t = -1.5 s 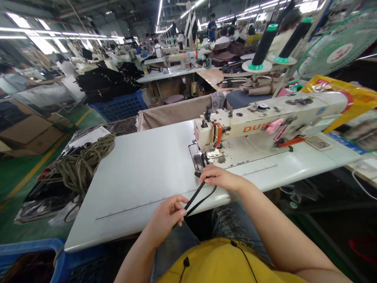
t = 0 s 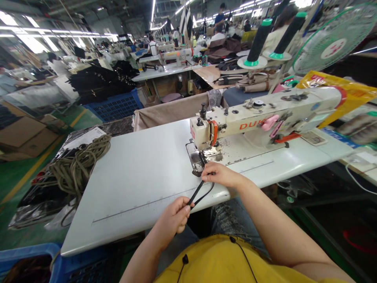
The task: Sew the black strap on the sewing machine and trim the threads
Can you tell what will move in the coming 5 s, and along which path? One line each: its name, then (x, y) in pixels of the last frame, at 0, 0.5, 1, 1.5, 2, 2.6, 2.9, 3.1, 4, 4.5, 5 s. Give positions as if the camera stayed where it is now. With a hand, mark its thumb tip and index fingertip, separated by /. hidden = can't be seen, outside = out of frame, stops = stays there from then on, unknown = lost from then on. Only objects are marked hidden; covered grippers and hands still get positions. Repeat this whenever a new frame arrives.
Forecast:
long thin black strap: (197, 191) (201, 190) (220, 188) (228, 198) (228, 191) (228, 190) (229, 187) (232, 187) (231, 187) (230, 187) (224, 185)
left hand: (193, 205)/(193, 206) (199, 205)/(199, 205) (228, 208)/(229, 207) (225, 179)/(223, 184) (220, 171)/(218, 175) (220, 171)/(218, 175) (215, 169)/(213, 173) (215, 169)/(212, 173) (215, 169)/(212, 173) (215, 169)/(212, 173) (211, 167)/(209, 171)
right hand: (200, 178)/(203, 182) (201, 178)/(202, 180) (229, 194)/(227, 201) (238, 219)/(235, 228) (244, 215)/(243, 222) (248, 212)/(249, 220) (261, 213)/(261, 215) (266, 212)/(265, 215) (268, 213)/(263, 214) (268, 213)/(263, 213) (256, 214)/(257, 216)

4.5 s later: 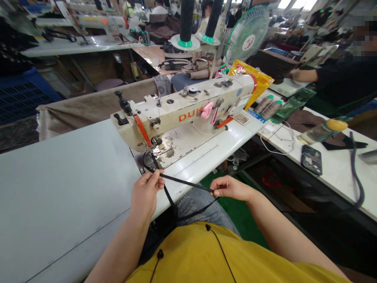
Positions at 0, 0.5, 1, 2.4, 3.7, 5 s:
long thin black strap: (181, 182) (174, 183) (130, 233) (158, 216) (144, 195) (141, 196)
left hand: (162, 169)/(162, 172) (156, 168)/(158, 171) (129, 180)/(132, 177) (170, 206)/(171, 206) (145, 156)/(144, 156) (119, 143)/(120, 146)
right hand: (214, 195)/(212, 194) (205, 201)/(207, 200) (177, 195)/(162, 197) (173, 189)/(170, 192) (162, 177)/(157, 178) (160, 175)/(155, 172)

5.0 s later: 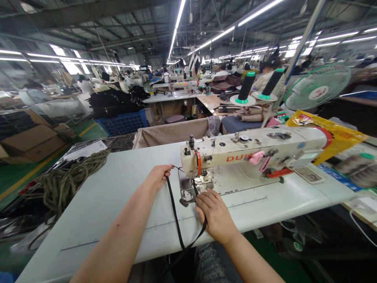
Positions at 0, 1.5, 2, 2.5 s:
long thin black strap: (176, 219) hidden (141, 208) (129, 230)

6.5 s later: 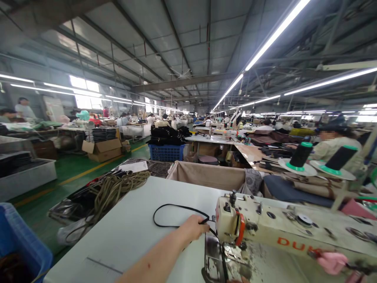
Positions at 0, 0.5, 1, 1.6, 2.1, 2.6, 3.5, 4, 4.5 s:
long thin black strap: (183, 208) (184, 228) (158, 241) (141, 265) (131, 268) (121, 266) (103, 264) (92, 263) outside
left hand: (212, 227)/(206, 230) (201, 213)/(193, 216) (183, 210)/(178, 213) (165, 203)/(160, 205) (152, 201)/(148, 203) (139, 200)/(136, 199) (118, 199)/(113, 201) (104, 204)/(99, 205) (104, 203)/(95, 216)

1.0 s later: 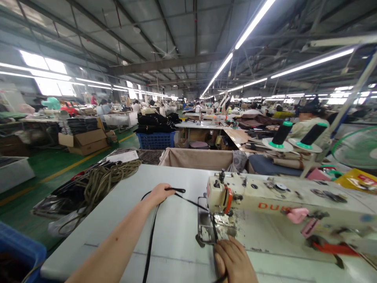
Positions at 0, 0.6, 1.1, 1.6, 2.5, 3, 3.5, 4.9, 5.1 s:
long thin black strap: (155, 220) (141, 242) (131, 246) (120, 245) (102, 247) (90, 248) (84, 265) (180, 266) (185, 267)
left hand: (177, 191)/(172, 194) (159, 187)/(155, 189) (146, 187)/(141, 189) (132, 188)/(129, 187) (109, 189)/(105, 191) (95, 195)/(90, 197) (94, 193)/(87, 206) (165, 245)/(158, 251) (170, 244)/(166, 240)
right hand: (220, 253)/(212, 247) (218, 254)/(211, 247) (217, 254)/(211, 246) (218, 253)/(211, 248) (217, 252)/(211, 244) (217, 252)/(211, 244) (226, 256)/(211, 245) (213, 275)/outside (218, 277)/outside

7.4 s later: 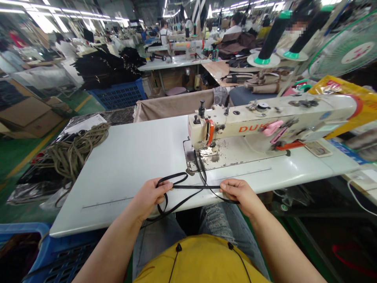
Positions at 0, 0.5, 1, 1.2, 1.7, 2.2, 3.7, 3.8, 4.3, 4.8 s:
long thin black strap: (187, 187) (188, 188) (188, 187) (188, 188) (187, 188) (182, 184) (128, 162) (128, 165) stops
left hand: (175, 183)/(169, 188) (174, 183)/(168, 188) (172, 183)/(164, 188) (171, 184)/(165, 189) (171, 183)/(165, 188) (160, 180)/(154, 184) (117, 160)/(103, 156) (125, 164)/(116, 159) (172, 193)/(173, 185) (186, 208)/(189, 208)
right hand: (220, 183)/(220, 190) (219, 183)/(220, 190) (220, 186)/(219, 192) (222, 188)/(220, 192) (223, 189)/(220, 192) (228, 187)/(229, 194) (227, 188)/(222, 186) stops

